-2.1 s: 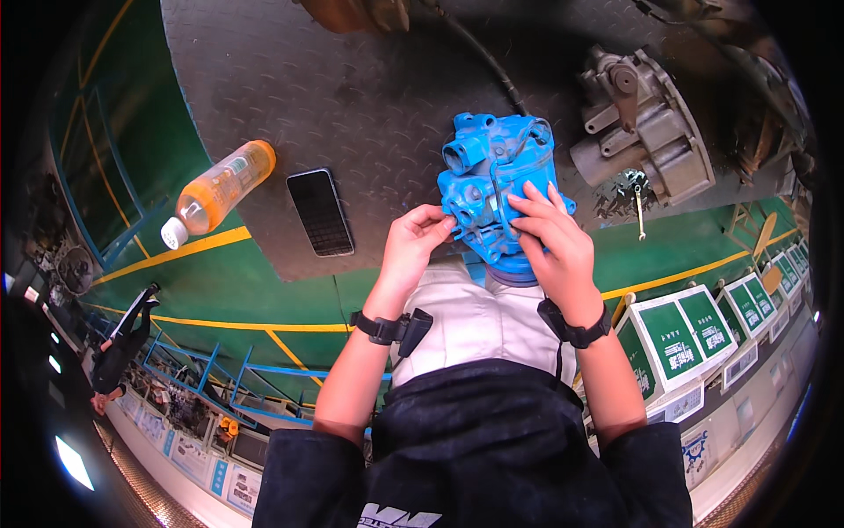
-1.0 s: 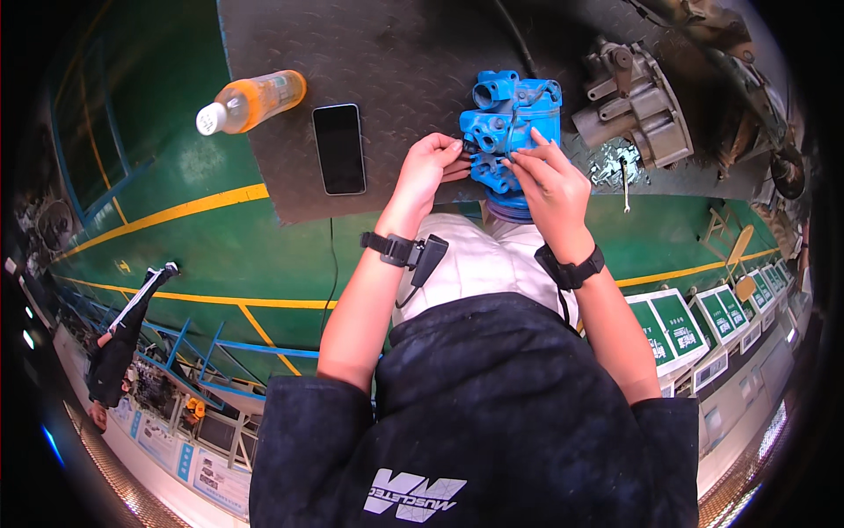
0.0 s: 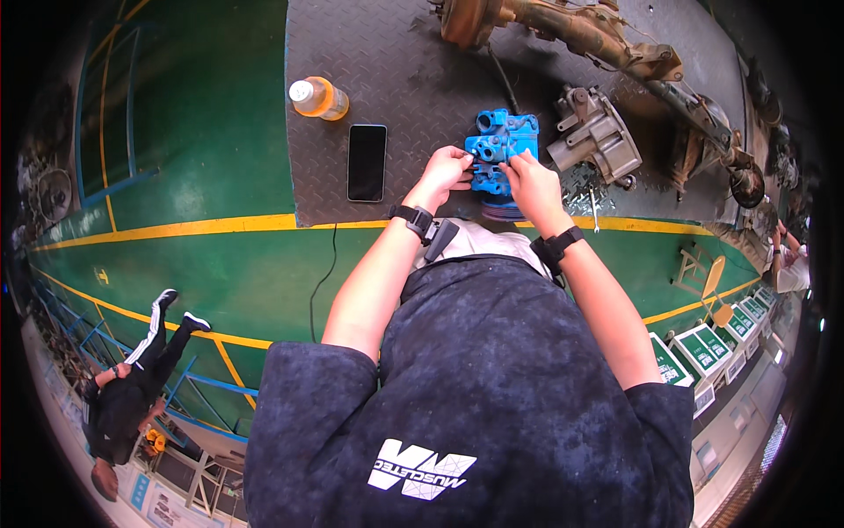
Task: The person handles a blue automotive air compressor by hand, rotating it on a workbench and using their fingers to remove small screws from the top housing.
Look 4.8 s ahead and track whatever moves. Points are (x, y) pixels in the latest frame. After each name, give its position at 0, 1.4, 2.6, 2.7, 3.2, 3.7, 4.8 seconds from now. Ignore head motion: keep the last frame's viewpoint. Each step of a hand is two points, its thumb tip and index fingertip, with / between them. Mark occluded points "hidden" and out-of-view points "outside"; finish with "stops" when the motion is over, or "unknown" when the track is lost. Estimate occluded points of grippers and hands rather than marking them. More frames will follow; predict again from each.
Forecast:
left hand: (471, 151)/(472, 156) (501, 157)/(484, 160) (477, 172)/(469, 167) (477, 181)/(470, 173) (480, 164)/(476, 161) (470, 157)/(469, 154) (466, 163)/(464, 159)
right hand: (504, 164)/(515, 167) (519, 161)/(522, 159) (493, 171)/(492, 165) (497, 173)/(494, 164) (513, 153)/(504, 148) (503, 169)/(506, 169) (507, 170)/(509, 168)

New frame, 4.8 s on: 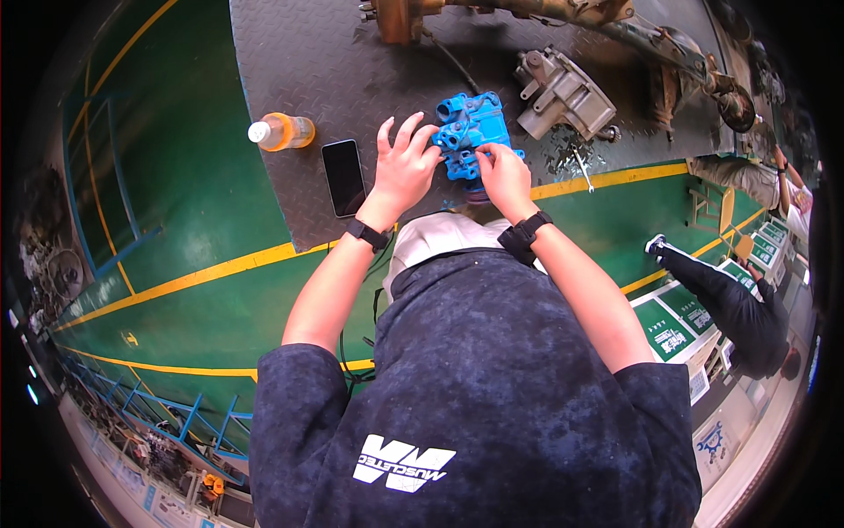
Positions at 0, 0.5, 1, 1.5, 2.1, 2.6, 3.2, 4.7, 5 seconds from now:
right hand: (480, 152)/(482, 149) (478, 151)/(481, 149) (476, 151)/(481, 150) (562, 163)/(565, 161) (566, 201)/(574, 200) (466, 148)/(474, 148) (477, 143)/(485, 142) (472, 153)/(484, 153) (467, 156)/(480, 154)

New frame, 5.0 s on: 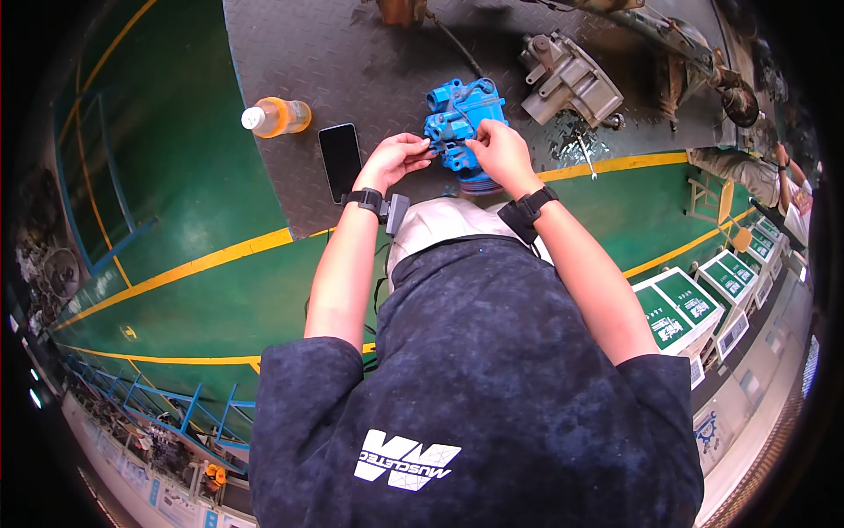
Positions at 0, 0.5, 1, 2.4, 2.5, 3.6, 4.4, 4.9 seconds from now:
blue air compressor: (467, 129) (468, 128) (478, 127) (477, 125) (477, 125) (476, 126) (484, 129) (484, 129)
left hand: (425, 136)/(425, 138) (427, 136)/(428, 137) (440, 138)/(443, 137) (446, 144)/(448, 151) (446, 143)/(449, 148) (434, 138)/(434, 140) (431, 146)/(434, 133) (443, 144)/(438, 137)
right hand: (470, 141)/(484, 140) (465, 144)/(480, 140) (478, 141)/(494, 138) (479, 134)/(484, 141) (479, 134)/(484, 141) (474, 135)/(480, 133) (576, 148)/(573, 147) (592, 219)/(586, 218)

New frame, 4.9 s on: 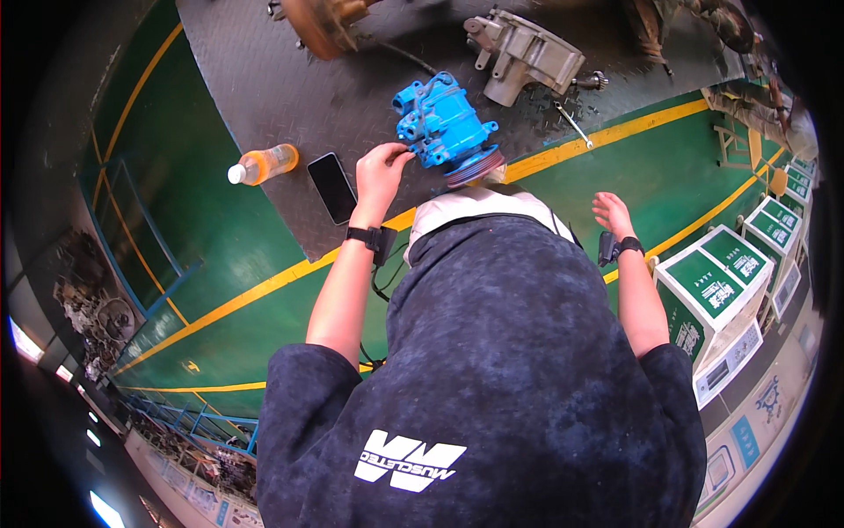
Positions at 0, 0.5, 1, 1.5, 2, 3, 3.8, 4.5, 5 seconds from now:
left hand: (411, 152)/(406, 146) (401, 149)/(399, 145) (393, 148)/(385, 147) (399, 149)/(397, 143) (396, 150)/(399, 145) (399, 146)/(393, 137) (405, 146)/(400, 141) stops
right hand: (600, 190)/(596, 190) (599, 175)/(593, 174) (601, 187)/(595, 186) (599, 183)/(594, 183) (600, 194)/(595, 194) (591, 200)/(585, 199) (585, 199)/(579, 198) stops

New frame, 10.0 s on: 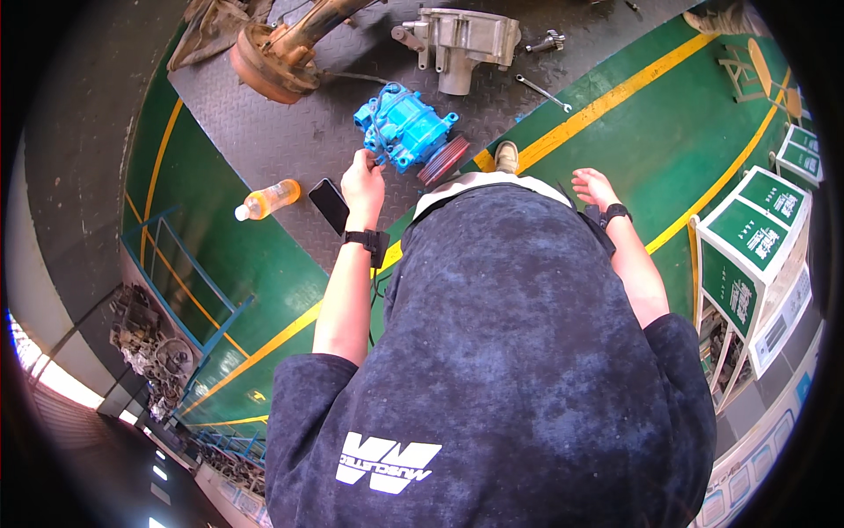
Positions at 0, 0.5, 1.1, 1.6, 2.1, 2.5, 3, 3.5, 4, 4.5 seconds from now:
left hand: (379, 162)/(371, 153) (382, 163)/(372, 159) (372, 163)/(358, 159) (373, 166)/(364, 157) (383, 163)/(363, 157) (376, 163)/(356, 156) (377, 165)/(349, 152) (374, 161)/(350, 154) (376, 164)/(361, 151) (378, 163)/(369, 146)

